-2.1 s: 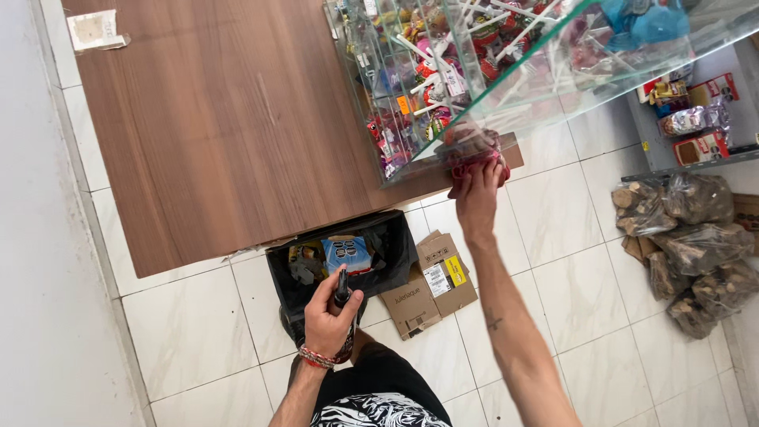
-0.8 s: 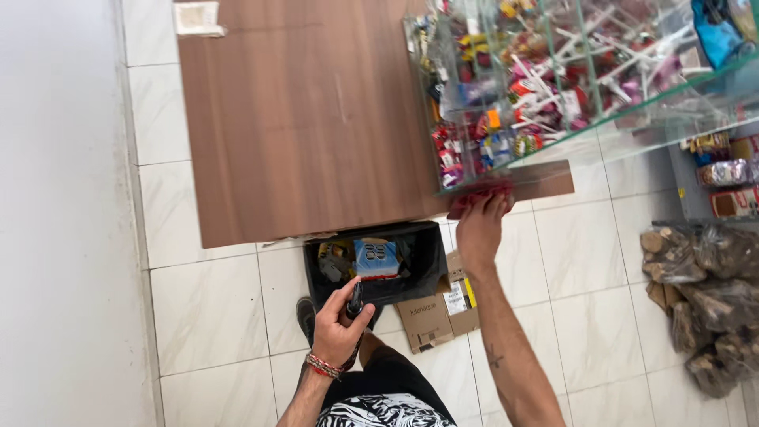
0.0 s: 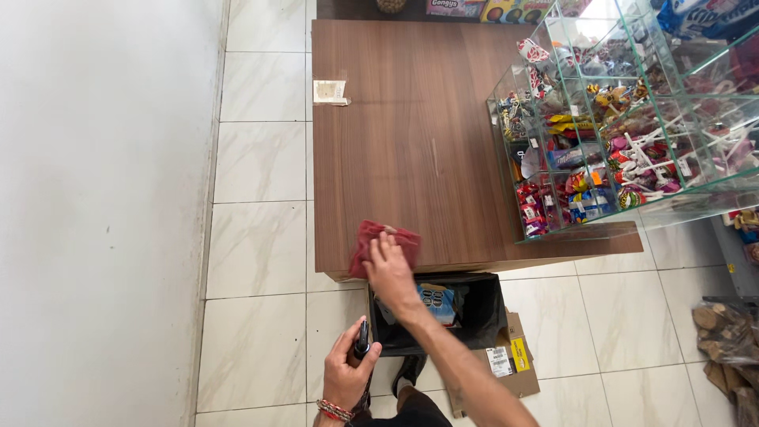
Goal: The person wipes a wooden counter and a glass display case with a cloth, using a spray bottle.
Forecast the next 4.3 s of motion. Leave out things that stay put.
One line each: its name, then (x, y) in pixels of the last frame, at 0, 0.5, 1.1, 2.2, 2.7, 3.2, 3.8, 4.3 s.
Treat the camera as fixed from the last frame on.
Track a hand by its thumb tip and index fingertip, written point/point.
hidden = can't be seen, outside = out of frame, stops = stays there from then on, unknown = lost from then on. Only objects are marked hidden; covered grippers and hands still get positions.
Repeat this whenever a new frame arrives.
red cloth: (384, 247) (475, 229) (416, 242) (349, 246) (501, 234) (372, 229) (481, 239) (467, 246)
brown spray bottle with black nozzle: (361, 356) (342, 363) (343, 368) (311, 393) (321, 385) (331, 382) (387, 368) (380, 377)
left hand: (378, 345)/(364, 319) (360, 352)/(348, 325) (360, 353)/(348, 327) (326, 377)/(312, 351) (338, 372)/(325, 346) (349, 371)/(334, 345) (403, 359)/(387, 334) (394, 366)/(378, 341)
right hand: (363, 262)/(371, 238) (452, 230)/(477, 215) (395, 252)/(412, 226) (326, 263)/(336, 231) (487, 238)/(512, 224) (344, 241)/(363, 211) (458, 251)/(478, 226) (445, 267)/(454, 243)

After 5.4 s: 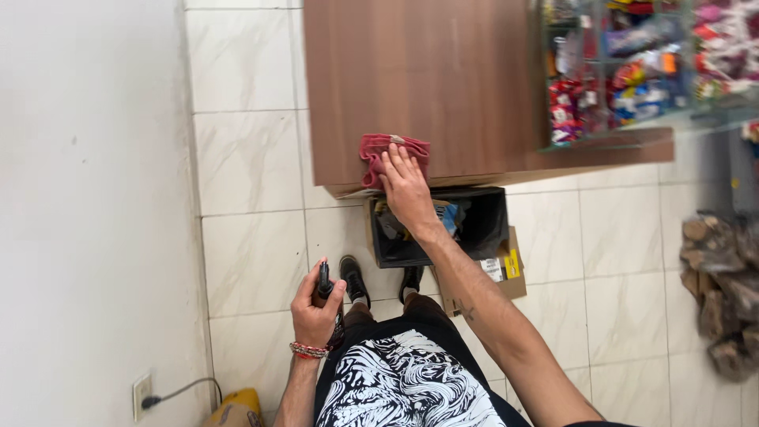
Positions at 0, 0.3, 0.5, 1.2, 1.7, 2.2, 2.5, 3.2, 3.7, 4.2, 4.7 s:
red cloth: (394, 158) (493, 159) (528, 163) (640, 155) (598, 160) (504, 158) (518, 134) (406, 150) (387, 169) (485, 225) (540, 351)
brown spray bottle with black nozzle: (325, 299) (358, 283) (383, 276) (435, 271) (409, 278) (347, 301) (340, 309) (331, 327) (343, 343) (406, 373) (437, 421)
left hand: (343, 281)/(325, 260) (374, 269)/(360, 243) (399, 262)/(384, 236) (453, 261)/(437, 233) (424, 272)/(411, 244) (363, 291)/(348, 265) (358, 296)/(342, 270) (349, 312)/(330, 288) (359, 329)/(338, 307) (422, 361)/(399, 337) (456, 411)/(441, 382)
right hand: (378, 173)/(381, 150) (476, 172)/(485, 151) (514, 176)/(522, 154) (624, 171)/(615, 164) (588, 165)/(595, 153) (482, 171)/(494, 153) (502, 130)/(528, 115) (381, 162)/(399, 130) (381, 185)/(367, 165) (494, 216)/(482, 206) (564, 355)/(553, 337)

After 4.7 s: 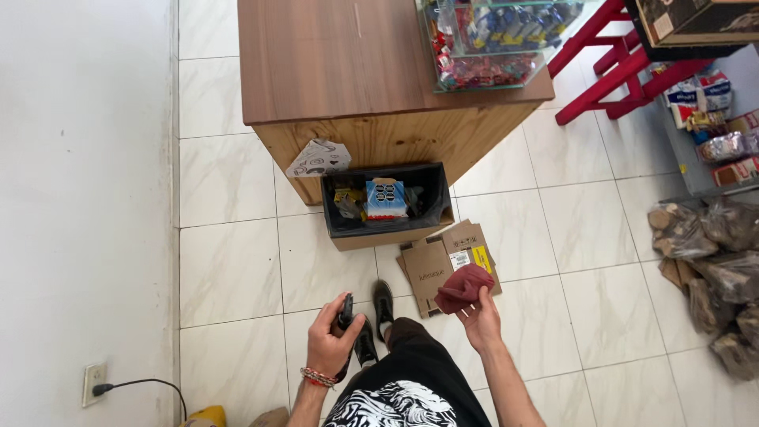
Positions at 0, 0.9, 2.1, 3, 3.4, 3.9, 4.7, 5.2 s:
red cloth: (464, 288) (595, 334) (701, 174) (610, 55) (567, 40) outside outside outside
brown spray bottle with black nozzle: (344, 329) (551, 312) (644, 149) (595, 73) (579, 64) (556, 8) outside outside
left hand: (362, 317)/(350, 295) (576, 303)/(555, 284) (645, 112)/(618, 114) (579, 45)/(563, 62) (555, 39)/(539, 58) outside/(520, 4) outside outside
right hand: (483, 284)/(476, 276) (623, 337)/(605, 330) (725, 163)/(705, 165) (619, 39)/(604, 51) (571, 25)/(560, 37) outside outside outside

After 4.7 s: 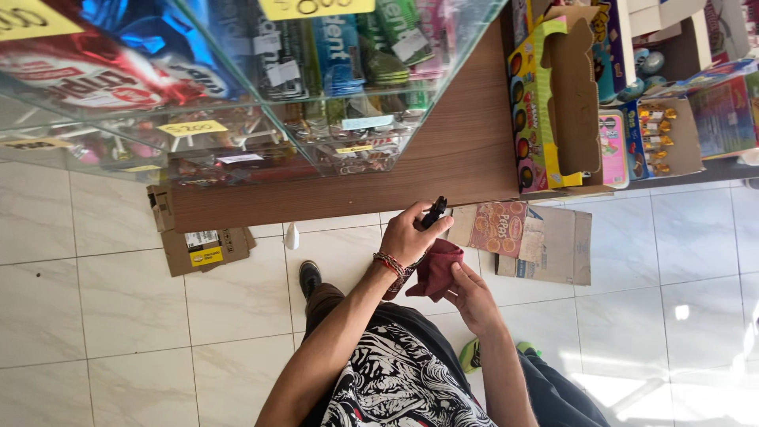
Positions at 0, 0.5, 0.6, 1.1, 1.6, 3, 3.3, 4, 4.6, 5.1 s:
red cloth: (436, 269) (502, 225) (505, 208) (438, 177) (336, 200) (227, 207) (303, 205) (468, 172) (418, 106) (448, 185)
brown spray bottle with black nozzle: (410, 250) (396, 259) (379, 266) (315, 298) (239, 308) (162, 323) (177, 312) (303, 270) (330, 277) (348, 261)
left hand: (451, 220)/(435, 209) (432, 230)/(422, 211) (412, 236)/(403, 219) (334, 262)/(326, 249) (262, 274)/(257, 258) (174, 283)/(176, 267) (183, 273)/(189, 254) (314, 241)/(311, 222) (337, 249)/(330, 231) (359, 232)/(352, 215)
right hand: (455, 265)/(444, 259) (526, 240)/(516, 223) (517, 225)/(511, 208) (423, 187)/(443, 158) (317, 217)/(333, 188) (198, 227)/(209, 197) (279, 216)/(303, 188) (445, 163)/(481, 147) (393, 109)/(404, 79) (420, 190)/(442, 158)

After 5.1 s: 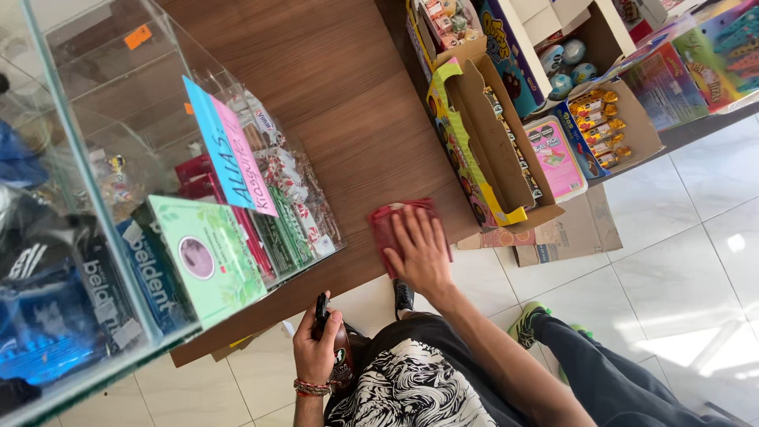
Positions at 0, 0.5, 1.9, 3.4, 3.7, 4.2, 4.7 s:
red cloth: (409, 236) (429, 197) (428, 192) (405, 172) (368, 207) (415, 221) (407, 152)
brown spray bottle with black nozzle: (333, 345) (334, 344) (337, 345) (340, 365) (341, 365) (340, 358) (336, 365)
left hand: (335, 314)/(327, 295) (337, 313)/(330, 292) (338, 313)/(329, 293) (343, 334)/(333, 315) (343, 334)/(333, 317) (342, 327)/(333, 307) (335, 333)/(324, 314)
right hand: (384, 250)/(395, 212) (400, 202)/(414, 169) (402, 197)/(421, 165) (377, 183)/(392, 148) (347, 225)/(346, 191) (391, 236)/(402, 198) (381, 162)/(396, 126)

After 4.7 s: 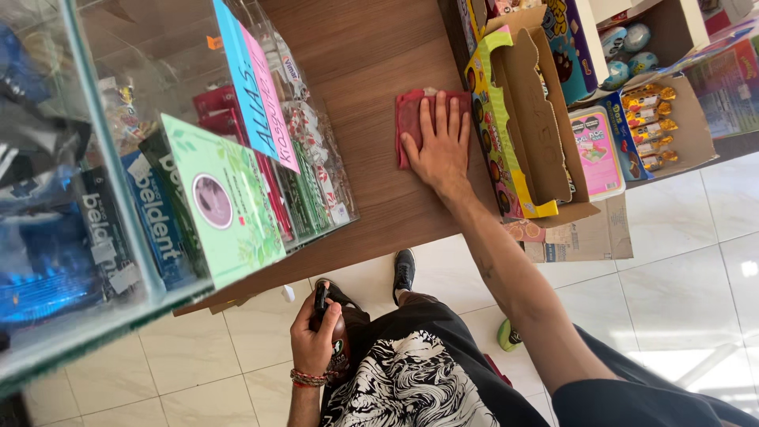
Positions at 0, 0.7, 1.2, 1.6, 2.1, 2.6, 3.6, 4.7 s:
red cloth: (433, 128) (389, 85) (369, 145) (402, 216) (447, 214) (353, 247) (201, 288) (237, 279)
brown spray bottle with black nozzle: (332, 337) (326, 344) (323, 345) (324, 335) (309, 341) (242, 368) (175, 404) (177, 406)
left hand: (334, 305)/(326, 285) (327, 314)/(318, 295) (324, 314)/(316, 294) (330, 304)/(325, 285) (312, 310)/(307, 288) (245, 339)/(243, 316) (173, 374)/(172, 354) (171, 375)/(172, 350)
right hand: (403, 135)/(425, 98) (359, 91)/(375, 53) (344, 160)/(344, 126) (377, 235)/(386, 197) (417, 223)/(440, 191) (327, 260)/(343, 228) (188, 307)/(177, 283) (227, 295)/(223, 270)

